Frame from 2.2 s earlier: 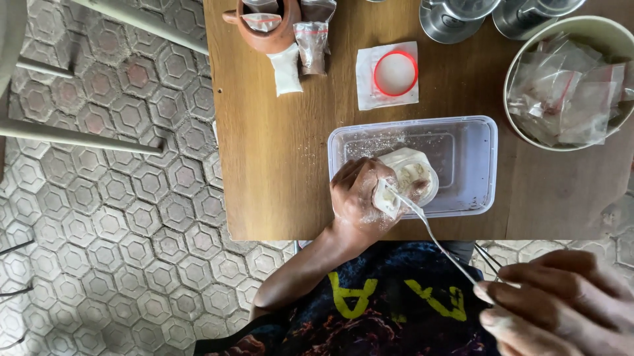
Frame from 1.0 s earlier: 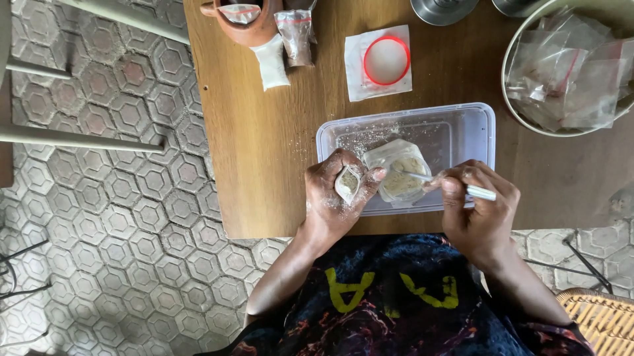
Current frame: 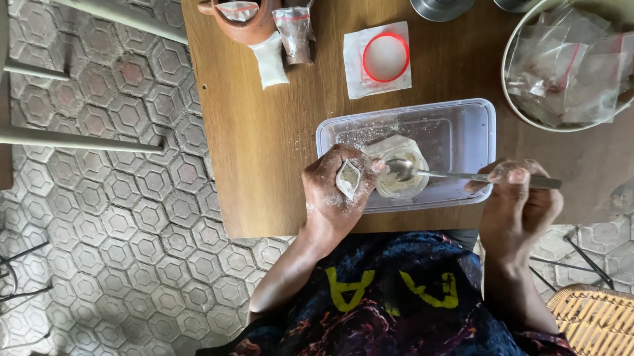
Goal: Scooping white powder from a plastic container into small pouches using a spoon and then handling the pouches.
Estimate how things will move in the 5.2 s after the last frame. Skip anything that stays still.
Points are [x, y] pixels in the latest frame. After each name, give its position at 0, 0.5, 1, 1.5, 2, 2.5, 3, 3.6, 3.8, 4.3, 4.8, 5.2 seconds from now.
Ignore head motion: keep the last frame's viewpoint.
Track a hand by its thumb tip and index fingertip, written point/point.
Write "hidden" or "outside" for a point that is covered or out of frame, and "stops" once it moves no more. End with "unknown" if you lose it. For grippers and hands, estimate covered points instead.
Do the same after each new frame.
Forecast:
long metal spoon: [468, 177] [509, 200] [427, 257] [422, 256] [472, 243] [447, 184] [444, 180] [492, 176] [528, 182] [441, 253] [508, 210] [439, 184]
small zip pouch of white powder: [348, 179] [360, 185] [366, 188] [366, 189] [366, 186] [347, 180] [347, 181] [350, 184] [358, 188] [375, 190] [357, 181] [355, 178]
left hand: [382, 165]/[363, 161] [382, 162]/[360, 168] [398, 167]/[367, 171] [398, 166]/[367, 171] [398, 177]/[366, 167] [374, 159]/[351, 161] [374, 162]/[351, 161] [377, 163]/[354, 167] [384, 166]/[362, 170] [399, 172]/[377, 168] [384, 171]/[363, 162] [383, 163]/[364, 165]
right hand: [519, 173]/[499, 176] [607, 205]/[581, 219] [437, 298]/[435, 285] [440, 308]/[436, 286] [484, 278]/[500, 282] [455, 189]/[444, 195] [458, 175]/[441, 187] [549, 169]/[550, 169] [595, 177]/[580, 176] [464, 300]/[464, 287] [533, 276]/[508, 226] [448, 185]/[441, 194]

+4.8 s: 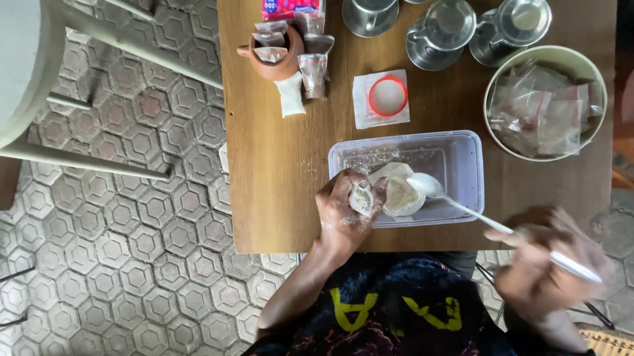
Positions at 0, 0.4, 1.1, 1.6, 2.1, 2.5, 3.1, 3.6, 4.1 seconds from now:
long metal spoon: [493, 224] [433, 200] [431, 196] [458, 192] [508, 190] [456, 240] [500, 238] [430, 200] [450, 197]
small zip pouch of white powder: [362, 200] [360, 196] [360, 195] [359, 198] [371, 200] [380, 198] [365, 202] [355, 199] [355, 198]
left hand: [385, 191]/[367, 182] [385, 183]/[368, 186] [383, 184]/[367, 185] [381, 187]/[365, 185] [390, 194]/[374, 183] [399, 201]/[380, 177] [390, 192]/[370, 190] [379, 185]/[363, 185] [382, 185]/[362, 189]
right hand: [519, 283]/[495, 240] [441, 200]/[435, 210] [438, 191]/[430, 201] [496, 179]/[472, 192] [570, 190]/[588, 181] [489, 263]/[476, 261] [530, 260]/[523, 257] [428, 194]/[427, 204] [473, 191]/[456, 201]

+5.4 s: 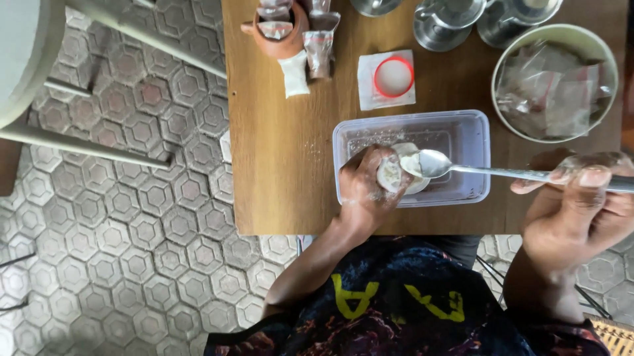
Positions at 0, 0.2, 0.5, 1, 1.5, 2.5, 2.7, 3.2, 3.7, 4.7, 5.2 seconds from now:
long metal spoon: [520, 174] [513, 178] [466, 214] [454, 236] [525, 218] [463, 220] [455, 217] [441, 210] [443, 226] [464, 250] [441, 243]
small zip pouch of white powder: [389, 175] [390, 174] [390, 176] [388, 179] [379, 177] [389, 183] [388, 185] [387, 188] [390, 190] [394, 178] [394, 179]
left hand: [408, 172]/[393, 155] [407, 178]/[393, 154] [405, 180]/[392, 155] [402, 179]/[392, 159] [409, 170]/[389, 165] [413, 176]/[394, 164] [410, 176]/[397, 169] [410, 178]/[395, 172] [430, 179]/[410, 165] [429, 165]/[400, 159] [429, 160]/[399, 158]
right hand: [590, 174]/[582, 162] [571, 172]/[552, 169] [486, 229]/[479, 227] [468, 270]/[461, 252] [540, 226]/[534, 231] [489, 235]/[480, 227] [476, 227]/[469, 226] [454, 215]/[453, 222] [459, 236]/[451, 232] [477, 287]/[474, 271] [442, 278]/[449, 266]

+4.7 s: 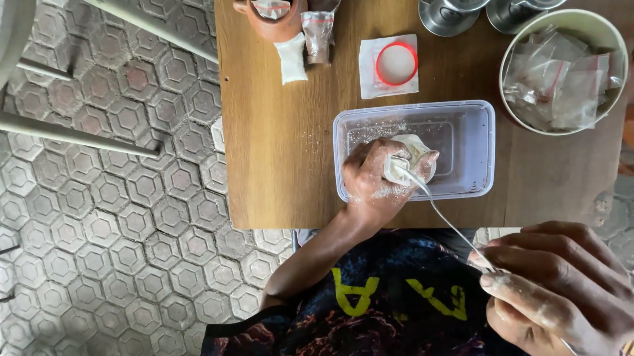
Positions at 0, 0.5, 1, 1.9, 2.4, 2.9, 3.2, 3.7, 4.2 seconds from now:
long metal spoon: [473, 247] [449, 239] [458, 242] [505, 234] [442, 173] [452, 164] [477, 163] [516, 193] [523, 194]
small zip pouch of white powder: [397, 170] [398, 171] [399, 169] [375, 172] [352, 174] [356, 171] [358, 173] [383, 172] [377, 167]
left hand: [435, 156]/[405, 150] [434, 151]/[403, 149] [433, 158]/[402, 150] [391, 165]/[384, 161] [387, 161]/[367, 163] [392, 161]/[372, 162] [396, 162]/[373, 160] [406, 165]/[390, 141] [398, 162]/[385, 137]
right hand: [486, 285]/[483, 269] [450, 276]/[457, 263] [451, 277]/[458, 268] [520, 254]/[523, 268] [437, 171]/[437, 178] [469, 159]/[455, 169] [521, 155]/[501, 158] [561, 210]/[553, 199] [549, 201]/[532, 205]

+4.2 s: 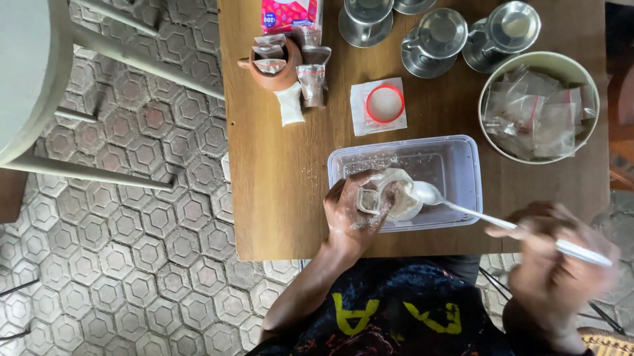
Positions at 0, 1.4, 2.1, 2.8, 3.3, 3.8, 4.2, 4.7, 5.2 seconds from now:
long metal spoon: [503, 224] [513, 183] [435, 252] [418, 195] stops
small zip pouch of white powder: [369, 201] [368, 208] [377, 201] [371, 187] [417, 133] [433, 117] [428, 100] [412, 100] [423, 105]
left hand: [388, 195]/[373, 173] [388, 204]/[376, 180] [398, 187]/[381, 169] [406, 176]/[391, 158] [448, 135]/[429, 89] [432, 100]/[439, 88] [416, 83]/[428, 64] [402, 87]/[416, 77] [411, 94]/[422, 77]
right hand: [530, 230]/[516, 233] [566, 173]/[558, 171] [453, 292]/[453, 277] [447, 198]/[472, 156] [434, 147]/[442, 145] [482, 98]/[473, 103] [461, 101]/[484, 90] [435, 104]/[462, 96] [453, 107]/[490, 101]

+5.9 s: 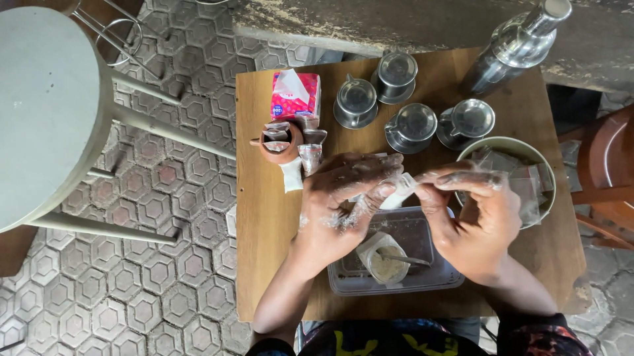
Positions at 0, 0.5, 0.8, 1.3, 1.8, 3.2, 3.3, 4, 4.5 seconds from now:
small zip pouch of white powder: [398, 191] [396, 181] [390, 182] [393, 184] [410, 184] [392, 187] [384, 187] [303, 170] [297, 187]
left hand: [390, 187]/[398, 174] [379, 177]/[387, 172] [379, 176]/[388, 173] [411, 203]/[407, 169] [394, 184]/[411, 162] [393, 181]/[395, 172] [385, 181]/[388, 174] [298, 169]/[303, 168] [293, 178]/[293, 177]
right hand: [413, 189]/[437, 183] [382, 200]/[398, 159] [399, 184]/[405, 172] [425, 175]/[433, 172] [423, 176]/[425, 178] [409, 171]/[411, 173] [401, 170]/[402, 171] [319, 165]/[315, 160] [307, 178]/[307, 172]

